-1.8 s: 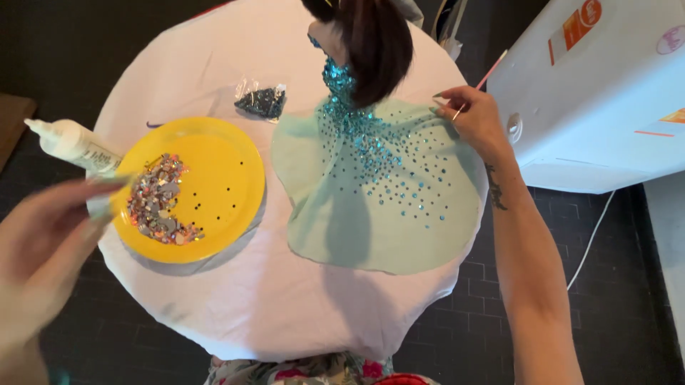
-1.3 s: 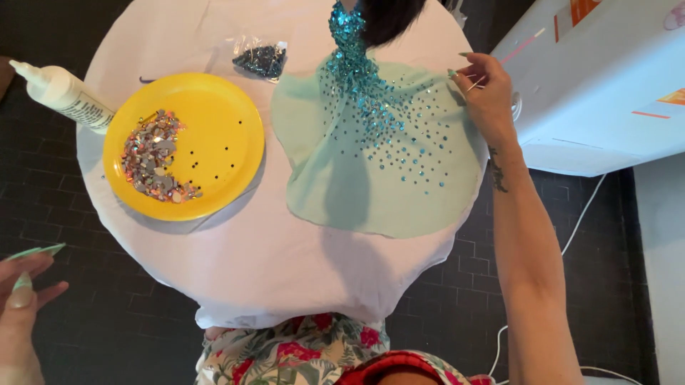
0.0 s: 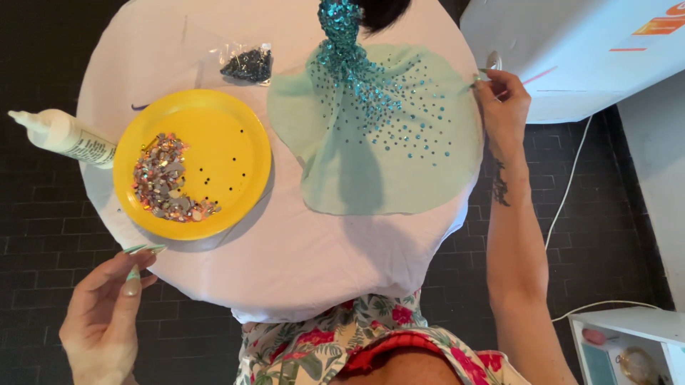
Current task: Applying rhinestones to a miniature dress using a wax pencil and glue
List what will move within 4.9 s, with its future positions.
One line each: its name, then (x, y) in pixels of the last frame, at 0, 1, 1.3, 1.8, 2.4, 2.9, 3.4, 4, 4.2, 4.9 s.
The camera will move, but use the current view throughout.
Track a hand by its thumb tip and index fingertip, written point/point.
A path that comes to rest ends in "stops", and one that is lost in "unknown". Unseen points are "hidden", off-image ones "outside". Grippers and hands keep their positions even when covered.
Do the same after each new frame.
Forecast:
white glue bottle: (71, 138) (71, 138) (74, 138) (152, 165) (367, 231) (371, 234) (509, 158) (480, 59) (445, 56) (456, 62)
small white glue cap: (19, 118) (19, 118) (28, 115) (59, 176) (307, 216) (278, 252) (254, 281) (239, 268) (244, 272) (274, 244)
pink wax pencil: (532, 79) (302, 217) (312, 236) stops
left hand: (131, 281)/(123, 259) (64, 173)/outside (46, 123)/(31, 117) (99, 178)/(75, 162) (323, 221)/(328, 203) (322, 231)/(318, 249) (248, 250)/(266, 291) (255, 264)/(237, 260) (258, 266)/(245, 263) (282, 247)/(276, 233)
right hand: (481, 82)/(487, 73) (311, 288)/(304, 230) (314, 279)/(306, 237) (341, 243)/(326, 212) (377, 240)/(392, 211) (382, 258)/(388, 202) (538, 169)/(518, 146) (471, 60)/(490, 36) (439, 54)/(461, 35) (459, 61)/(467, 43)

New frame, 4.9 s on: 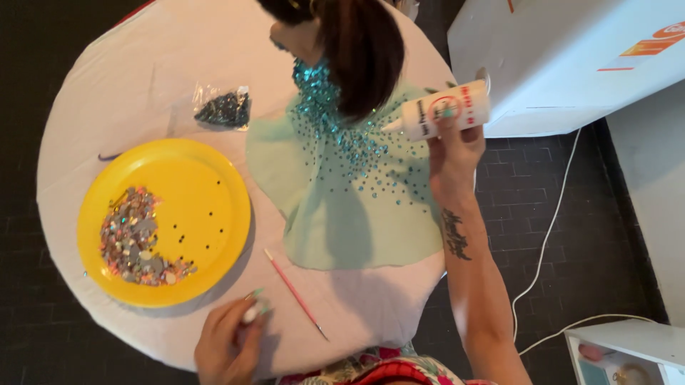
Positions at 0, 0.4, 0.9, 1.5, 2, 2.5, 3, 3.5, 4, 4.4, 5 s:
doll in a mint dress with teal rhinestones: (330, 126) (330, 126) (330, 126) (330, 126) (331, 109) (325, 114) (331, 113) (319, 122) (319, 114) (317, 121) (316, 129)
white glue bottle: (444, 111) (470, 232) (266, 308) (242, 326) stops
small white glue cap: (254, 312) (255, 286) (136, 365) (233, 213) hidden hidden hidden hidden hidden hidden hidden
left hand: (263, 313)/(256, 299) (261, 290)/(263, 271) (132, 336)/(141, 321) (259, 217)/(250, 200) (314, 235)/(281, 218) (298, 224)/(286, 222) (265, 213)/(255, 210) (268, 218)/(255, 214) (269, 222)/(258, 218) (261, 209)/(256, 207) (259, 199)/(257, 206)
right hand: (448, 113)/(455, 89) (482, 240)/(474, 201) (291, 298)/(251, 314) (339, 316)/(335, 308) (343, 134)/(353, 83) (303, 113)/(311, 101) (312, 92)/(319, 85) (297, 102)/(304, 90) (355, 140)/(359, 101) (381, 266)/(384, 250) (359, 260)/(355, 249)

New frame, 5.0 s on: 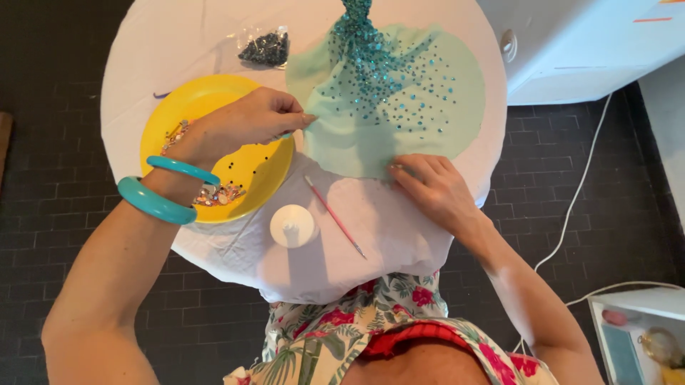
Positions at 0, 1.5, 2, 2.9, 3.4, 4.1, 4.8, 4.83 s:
white glue bottle: (293, 226) (293, 226) (293, 226) (285, 247) (554, 84) (545, 69) (464, 21) (459, 23)
small white glue cap: hidden hidden hidden hidden (82, 232) (105, 270) (135, 278) (138, 277)
left hand: (306, 119)/(303, 129) (292, 135)/(279, 142) (280, 129)/(267, 133) (214, 149)/(213, 126) (58, 217)/(62, 201) (86, 266)/(79, 247) (105, 272)/(115, 259) (111, 269)/(120, 257)
right hand: (396, 181)/(393, 169) (390, 215)/(385, 212) (382, 225)/(379, 218) (293, 260)/(295, 215) (558, 109)/(567, 88) (584, 61)/(567, 43) (484, 13)/outside (478, 15)/outside

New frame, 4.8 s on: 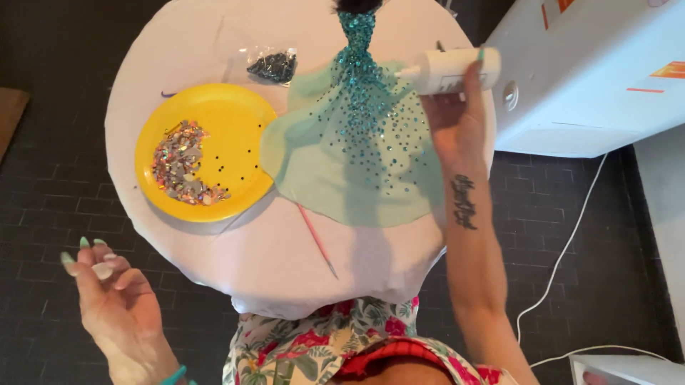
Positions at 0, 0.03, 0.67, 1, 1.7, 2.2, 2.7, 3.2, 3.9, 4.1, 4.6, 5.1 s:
white glue bottle: (454, 72) (449, 72) (409, 76) (405, 79) (403, 81) (421, 78) (419, 86) (412, 85) (413, 85) (410, 86) (414, 84) (409, 83)
small white glue cap: (103, 271) (106, 271) (244, 265) hidden hidden hidden (247, 260) stops
left hand: (74, 261)/(87, 249) (81, 259)/(92, 248) (254, 260)/(253, 246) (262, 259)/(256, 248) (264, 259)/(258, 246) (261, 259)/(258, 246) (256, 256)/(248, 245) (255, 254)/(247, 243) (249, 256)/(244, 243) (248, 257)/(243, 241) stops
right hand: (470, 67)/(467, 51) (465, 68)/(463, 51) (394, 83)/(426, 52) (388, 86)/(420, 55) (384, 89)/(417, 60) (410, 85)/(439, 56) (418, 85)/(433, 71) (402, 88)/(428, 69) (407, 88)/(431, 69) (405, 88)/(427, 69) (414, 84)/(431, 70) (409, 85)/(424, 71)

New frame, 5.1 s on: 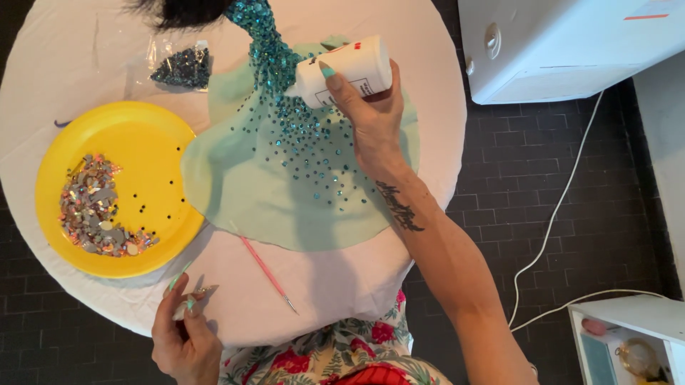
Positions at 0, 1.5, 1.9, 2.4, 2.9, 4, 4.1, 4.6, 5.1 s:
white glue bottle: (341, 73) (354, 80) (360, 77) (356, 80) (354, 83) (341, 91) (339, 91) (339, 96) (341, 101)
left hand: (186, 303)/(173, 286) (192, 305)/(181, 290) (193, 305)/(183, 289) (194, 306)/(182, 290) (194, 306)/(180, 291) (195, 306)/(178, 291) (194, 306)/(178, 291) (194, 307)/(182, 290) (197, 309)/(187, 290)
right hand: (334, 82)/(357, 55) (339, 88)/(372, 61) (345, 85)/(381, 59) (338, 89)/(376, 61) (336, 92)/(372, 61) (327, 102)/(358, 69) (327, 101)/(359, 67) (325, 107)/(360, 70) (324, 118)/(372, 73)

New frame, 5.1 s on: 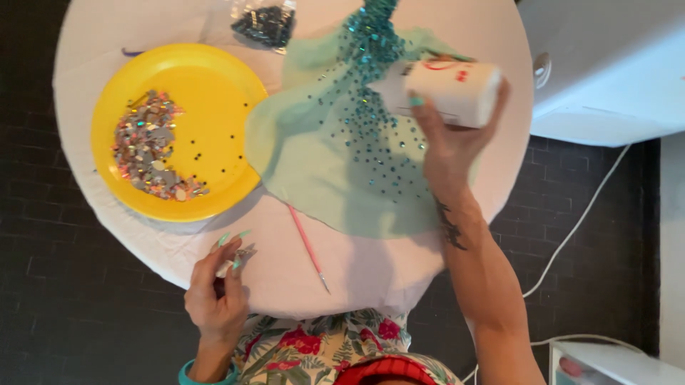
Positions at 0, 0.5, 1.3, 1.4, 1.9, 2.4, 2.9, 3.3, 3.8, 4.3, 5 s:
white glue bottle: (441, 91) (420, 90) (416, 96) (411, 96) (428, 93) (416, 91) (465, 74) (450, 64) (448, 67) (457, 65) (444, 73)
right hand: (420, 103)/(482, 69) (393, 98)/(454, 69) (390, 99)/(449, 74) (386, 101)/(444, 73) (405, 95)/(465, 69) (391, 96)/(453, 68) (447, 82)/(517, 55) (430, 72)/(497, 44) (426, 71)/(489, 45) (440, 74)/(507, 46) (427, 77)/(481, 50)

